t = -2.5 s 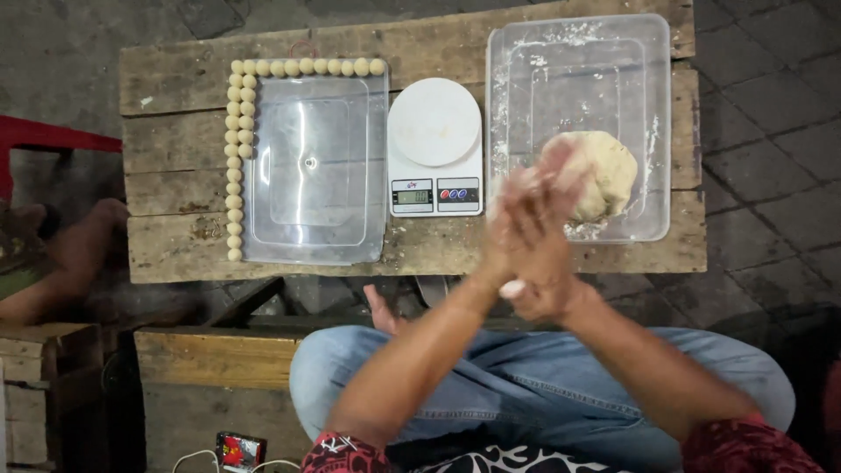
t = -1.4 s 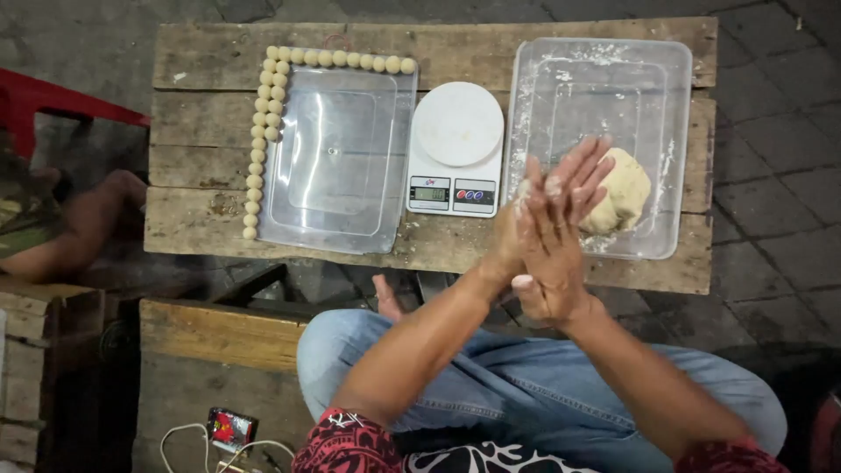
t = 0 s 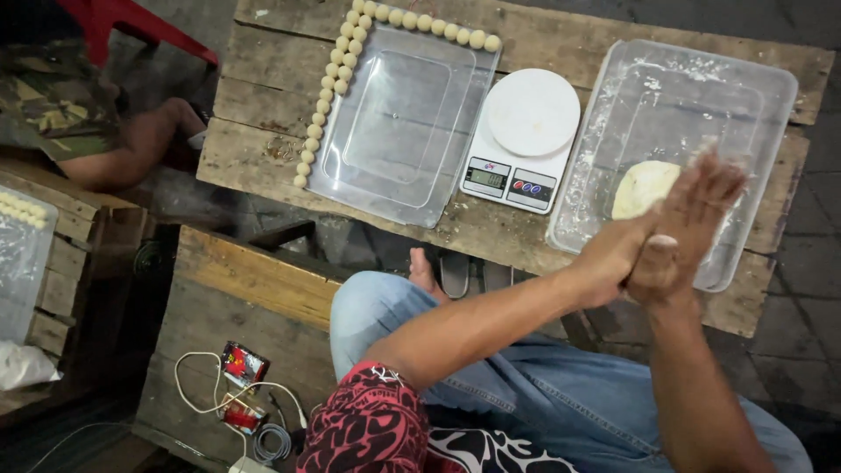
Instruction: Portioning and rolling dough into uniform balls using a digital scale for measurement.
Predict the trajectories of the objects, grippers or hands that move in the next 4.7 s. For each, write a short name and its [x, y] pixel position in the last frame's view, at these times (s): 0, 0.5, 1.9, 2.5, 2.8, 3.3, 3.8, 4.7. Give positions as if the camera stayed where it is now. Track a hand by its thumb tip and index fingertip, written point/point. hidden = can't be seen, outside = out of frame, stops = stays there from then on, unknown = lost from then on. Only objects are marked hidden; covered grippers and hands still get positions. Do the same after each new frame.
left hand: [651, 223]/[669, 232] [637, 202]/[658, 220] [336, 104]/[329, 84] [331, 99]/[329, 91] [340, 99]/[338, 85] [596, 273]/[595, 242] [603, 259]/[620, 240] [660, 234]/[694, 218]
right hand: [653, 242]/[683, 171] [715, 242]/[744, 167] [671, 241]/[668, 232] [674, 240]/[671, 234] [681, 241]/[684, 231] [703, 233]/[716, 230] [664, 237]/[697, 221] [674, 237]/[696, 228]

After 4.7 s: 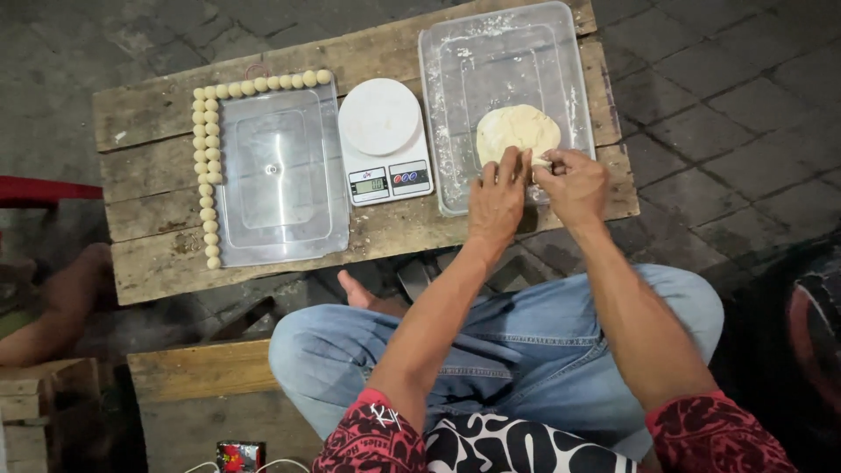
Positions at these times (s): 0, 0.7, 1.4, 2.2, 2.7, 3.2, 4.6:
small dough ball: [540, 162] [527, 157] [487, 155] [476, 158] [398, 121] [382, 123] [362, 133]
left hand: [517, 174]/[530, 149] [522, 175]/[508, 134] [487, 167]/[485, 148] [490, 160]/[481, 146] [408, 125]/[397, 114] [381, 135]/[382, 117] [284, 149]/[282, 133]
right hand: [535, 171]/[548, 157] [550, 144]/[548, 131] [508, 180]/[531, 123] [509, 182]/[524, 124] [537, 161]/[550, 121] [528, 164]/[534, 134] [407, 172]/[404, 145]

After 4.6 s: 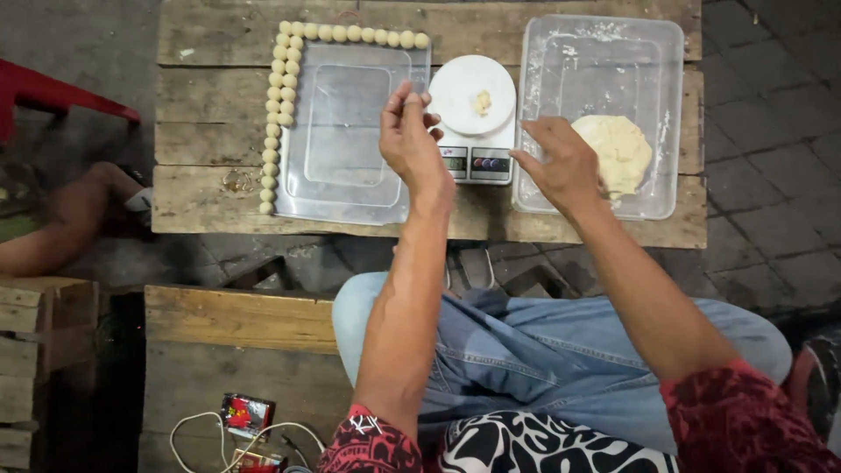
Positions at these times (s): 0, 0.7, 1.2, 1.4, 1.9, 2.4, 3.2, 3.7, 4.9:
small dough ball: [482, 102] [482, 102] [520, 124] [560, 150] [566, 148] hidden hidden hidden hidden
left hand: [411, 101]/[407, 84] [434, 102]/[426, 91] [511, 126]/[507, 105] [552, 145]/[551, 133] [565, 153]/[557, 136] [574, 120]/[580, 113] [602, 129]/[610, 118] [604, 174]/[619, 152] [593, 134]/[616, 111]
right hand: [517, 154]/[524, 125] [472, 110]/[473, 91] [531, 116]/[531, 112] [566, 147]/[566, 139] [569, 158]/[577, 145] [561, 159]/[572, 150] [614, 161]/[615, 87] [616, 167]/[633, 88] [575, 199]/[589, 116]

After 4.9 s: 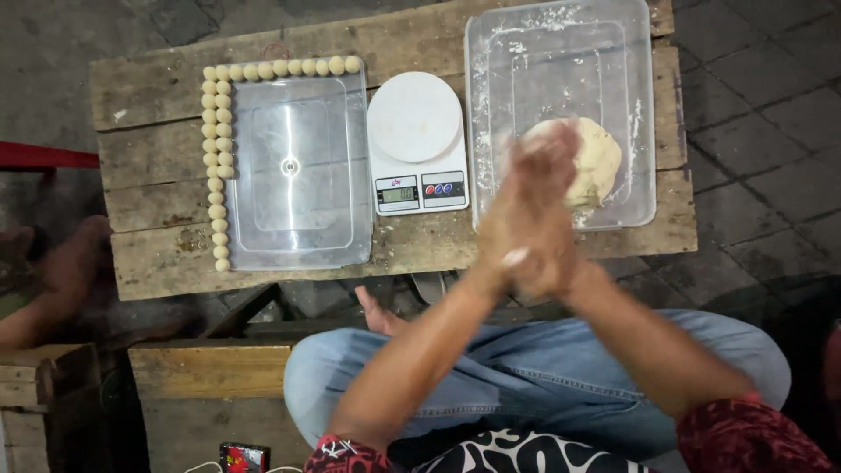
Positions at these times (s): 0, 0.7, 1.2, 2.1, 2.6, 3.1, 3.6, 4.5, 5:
left hand: [522, 174]/[553, 136] [531, 174]/[570, 170] [524, 151]/[563, 132] [500, 165]/[550, 128] [484, 145]/[527, 112] [493, 122]/[520, 112] [514, 219]/[519, 140] [492, 170]/[515, 161] [448, 219]/[445, 200]
right hand: [509, 251]/[512, 157] [550, 229]/[559, 131] [528, 222]/[545, 138] [509, 228]/[498, 148] [486, 241]/[476, 157] [491, 210]/[474, 161] [499, 241]/[492, 157] [492, 259]/[487, 182] [573, 225]/[603, 174]

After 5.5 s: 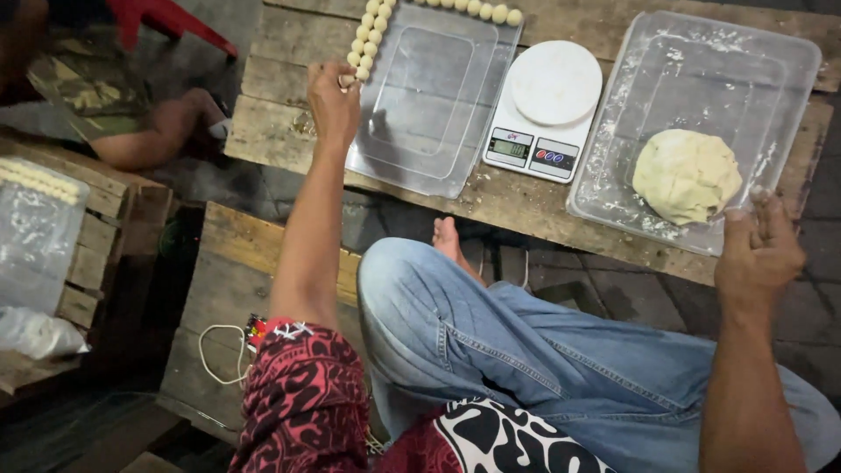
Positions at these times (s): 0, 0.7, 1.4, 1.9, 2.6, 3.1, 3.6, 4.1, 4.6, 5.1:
left hand: [354, 88]/[350, 72] [348, 86]/[344, 67] [354, 85]/[344, 72] [353, 82]/[344, 72] [449, 128]/[439, 98] [632, 244]/[645, 211] [629, 237]/[643, 212] [628, 238]/[644, 212] [625, 239]/[645, 211] [628, 228]/[645, 214]
right hand: [735, 218]/[759, 193] [732, 222]/[752, 201] [735, 216]/[745, 199] [724, 210]/[735, 192] [702, 219]/[721, 202] [686, 205]/[733, 187] [707, 206]/[723, 194] [704, 221]/[733, 189] [705, 211]/[723, 199] [707, 209]/[721, 201]

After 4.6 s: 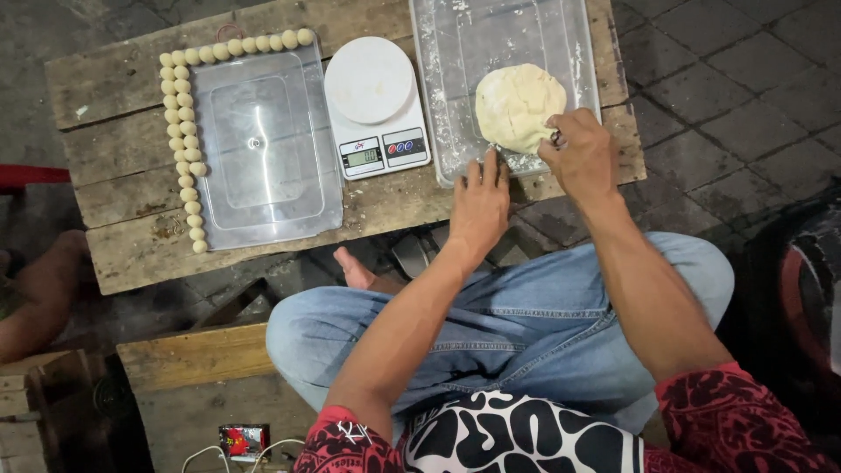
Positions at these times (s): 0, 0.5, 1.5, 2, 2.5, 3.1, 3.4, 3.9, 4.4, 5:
large dough lump: [520, 106] [520, 106] [520, 106] [520, 106] [520, 106] [520, 106] [520, 106] [514, 105] [513, 66] [513, 101]
small dough piece: hidden [554, 138] [545, 133] [506, 132] [445, 102] [375, 95] stops
left hand: [500, 196]/[502, 165] [498, 185]/[506, 166] [511, 176]/[505, 158] [513, 139]/[495, 122] [450, 108]/[434, 102] [377, 103]/[378, 89] [456, 156]/[453, 137] [514, 204]/[513, 180] [514, 203]/[514, 183] [510, 193]/[513, 190]
right hand: [543, 143]/[550, 127] [549, 139]/[558, 125] [552, 133]/[557, 115] [546, 136]/[520, 122] [545, 137]/[549, 98] [548, 131]/[554, 108] [542, 136]/[543, 105] [475, 142]/[498, 76] [472, 39]/[506, 15] [490, 153]/[504, 110]

